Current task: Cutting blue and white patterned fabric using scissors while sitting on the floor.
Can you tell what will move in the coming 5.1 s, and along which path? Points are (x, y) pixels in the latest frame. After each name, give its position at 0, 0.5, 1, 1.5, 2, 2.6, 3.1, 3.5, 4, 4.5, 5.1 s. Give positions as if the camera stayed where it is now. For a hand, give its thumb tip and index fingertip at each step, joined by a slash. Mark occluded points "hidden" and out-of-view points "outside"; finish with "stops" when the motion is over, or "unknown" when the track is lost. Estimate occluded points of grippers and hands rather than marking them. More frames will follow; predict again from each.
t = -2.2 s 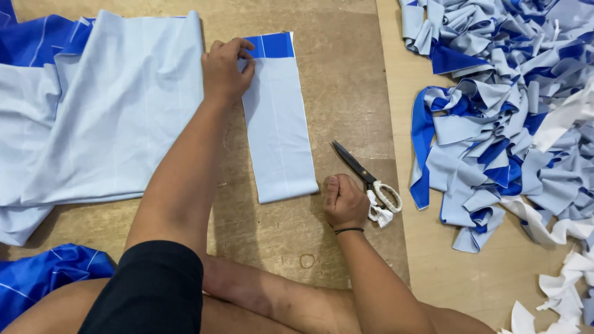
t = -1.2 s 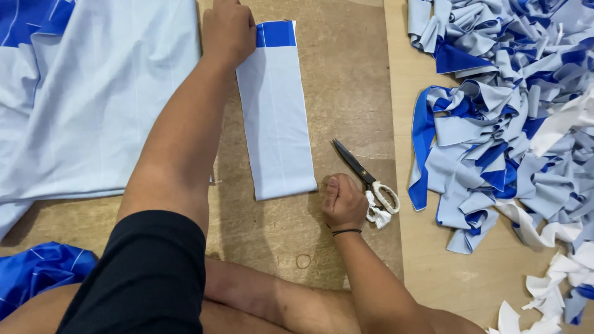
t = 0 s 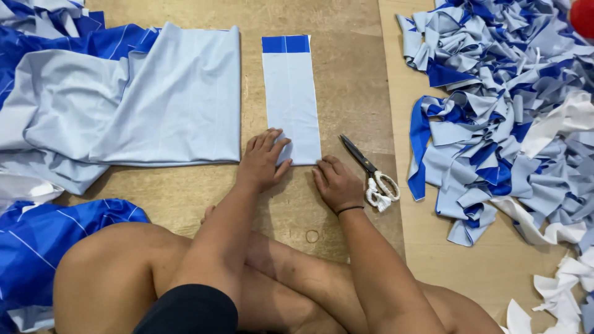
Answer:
scissors with white handles: (371, 169) (371, 169) (384, 161) (380, 180) (336, 209) (318, 193) (319, 184) (319, 175) (316, 155) (315, 140) (314, 118)
left hand: (290, 159)/(287, 135) (293, 159)/(291, 137) (299, 157)/(295, 135) (300, 158)/(297, 136) (301, 155)/(298, 134) (301, 157)/(297, 132) (303, 160)/(298, 133) (304, 158)/(299, 131) (303, 164)/(298, 134) stops
right hand: (315, 167)/(320, 156) (324, 163)/(327, 158) (394, 192)/(397, 173) (372, 210)/(382, 208) (325, 230)/(325, 227) (302, 200)/(312, 218) (303, 197)/(315, 214) (301, 188)/(314, 204) (299, 165)/(314, 181) (297, 154)/(309, 166) (299, 132)/(316, 149)

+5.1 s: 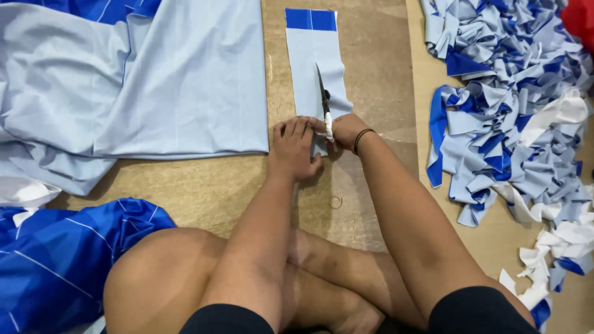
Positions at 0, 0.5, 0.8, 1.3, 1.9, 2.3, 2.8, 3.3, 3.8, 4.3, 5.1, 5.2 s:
scissors with white handles: (327, 109) (323, 101) (322, 90) (317, 66) (315, 60) (311, 47) (327, 104) (351, 165) stops
light blue fabric strip with dark blue end: hidden hidden hidden hidden hidden hidden (329, 51) (329, 51) (329, 51) (324, 35) (477, 144) (476, 149)
left hand: (316, 161)/(308, 127) (318, 156)/(310, 126) (317, 157)/(310, 125) (314, 158)/(309, 126) (314, 155)/(309, 124) (312, 157)/(307, 125) (316, 158)/(312, 128) (316, 162)/(312, 132) (315, 164)/(312, 135) (314, 160)/(310, 129) (321, 164)/(319, 138) (321, 163)/(320, 137)
right hand: (310, 124)/(326, 142) (307, 108)/(319, 122) (305, 99)/(316, 113) (302, 75)/(312, 89) (297, 62)/(308, 77) (294, 51)/(308, 69) (313, 113)/(327, 130) (354, 187)/(358, 188) (344, 135)/(351, 130) (318, 66)/(312, 49) (468, 155)/(471, 145) (459, 160)/(460, 150)

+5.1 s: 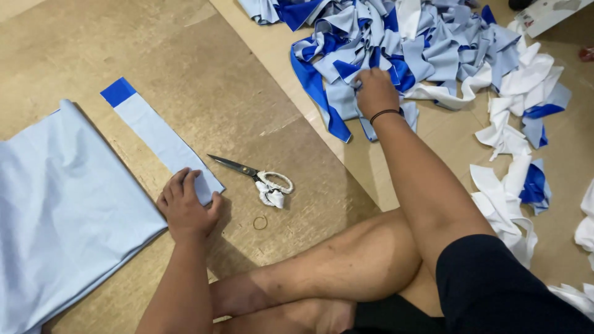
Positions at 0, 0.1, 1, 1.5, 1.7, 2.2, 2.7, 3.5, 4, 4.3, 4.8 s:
light blue fabric strip with dark blue end: (161, 138) (161, 138) (159, 137) (321, 42) (374, 59) hidden hidden hidden hidden hidden hidden
light blue fabric strip with dark blue end: (357, 74) (363, 78) (353, 108) hidden hidden hidden hidden hidden hidden hidden hidden
large light blue fabric with dark blue band: (60, 209) (60, 209) (60, 209) (60, 209) (60, 209) (60, 209) (60, 209) outside (5, 214) (8, 210) (5, 235)
left hand: (217, 195)/(199, 174) (217, 194)/(198, 173) (220, 204)/(162, 175) (226, 198)/(185, 174) (224, 197)/(186, 175) (211, 196)/(169, 179) (211, 207)/(190, 184) (135, 247)/(129, 240) outside outside (75, 178)/(63, 175)
right hand: (362, 87)/(357, 76) (361, 95)/(355, 86) (187, 169)/(176, 161) (347, 39)/(348, 30) (371, 76)/(370, 67) (296, 117)/(308, 104) (137, 236)/(150, 211) (139, 217)/(155, 197) (147, 220)/(152, 184) (113, 254)/(127, 194) (94, 117)/(94, 122)

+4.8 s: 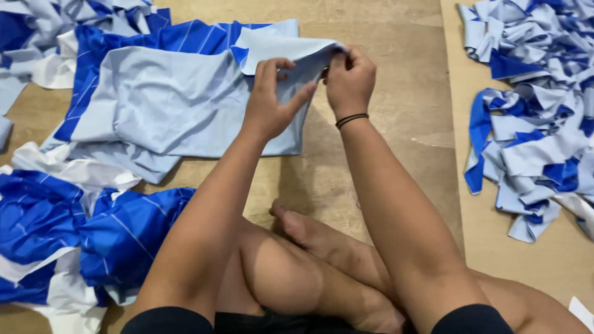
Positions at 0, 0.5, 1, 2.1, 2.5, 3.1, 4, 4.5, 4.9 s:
large light blue fabric with dark blue band: (204, 97) (250, 85) (263, 86) (306, 81) (213, 37) (281, 73) (286, 76) stops
left hand: (307, 84)/(294, 78) (308, 150)/(307, 116) (255, 132)/(252, 161) unknown
right hand: (334, 51)/(329, 55) (451, 135)/(444, 143) (430, 129)/(444, 132) (279, 188)/(263, 203) (417, 81)/(405, 85) (424, 121)/(429, 119) (423, 129)/(432, 129) stops

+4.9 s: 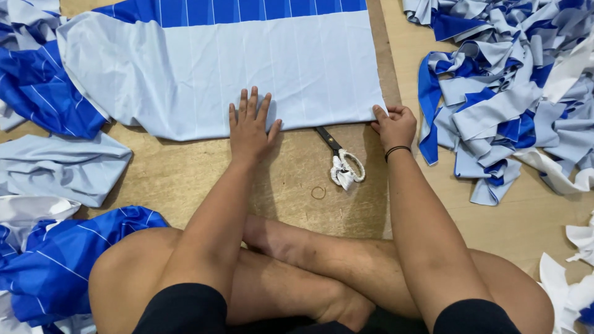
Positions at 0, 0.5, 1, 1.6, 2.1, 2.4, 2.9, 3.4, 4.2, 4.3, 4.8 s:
left hand: (279, 121)/(267, 93) (278, 125)/(265, 97) (278, 124)/(265, 97) (281, 125)/(267, 98) (280, 125)/(266, 99) (282, 124)/(265, 96) (274, 74)/(251, 48) (268, 78)/(242, 51) (320, 122)/(305, 95) stops
right hand: (376, 107)/(386, 109) (374, 108)/(386, 109) (376, 110)/(386, 109) (378, 111)/(389, 109) (376, 112)/(389, 109) (377, 110)/(389, 108) (383, 104)/(392, 108) (378, 110)/(390, 113) (378, 103)/(390, 105) (377, 104)/(390, 106) (348, 148)/(370, 131)

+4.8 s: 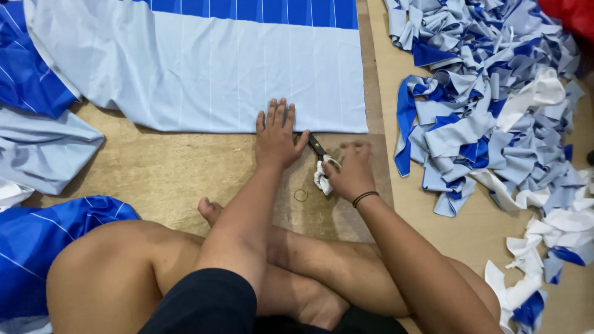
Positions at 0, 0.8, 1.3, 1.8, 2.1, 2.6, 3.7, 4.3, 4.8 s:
scissors with white handles: (321, 155) (321, 156) (322, 157) (354, 185) (351, 179) (356, 177) (354, 159) (350, 145) (350, 128)
left hand: (306, 133)/(291, 105) (302, 135)/(289, 115) (303, 136)/(291, 117) (304, 135)/(293, 118) (302, 134)/(291, 119) (311, 142)/(309, 124) (337, 152)/(335, 127) stops
right hand: (331, 160)/(352, 145) (320, 177)/(330, 168) (321, 179)/(331, 174) (346, 205)/(350, 216) (340, 195)/(343, 207) (344, 194)/(341, 198) (340, 167)/(349, 187) (335, 153)/(347, 170) (335, 137)/(345, 156)

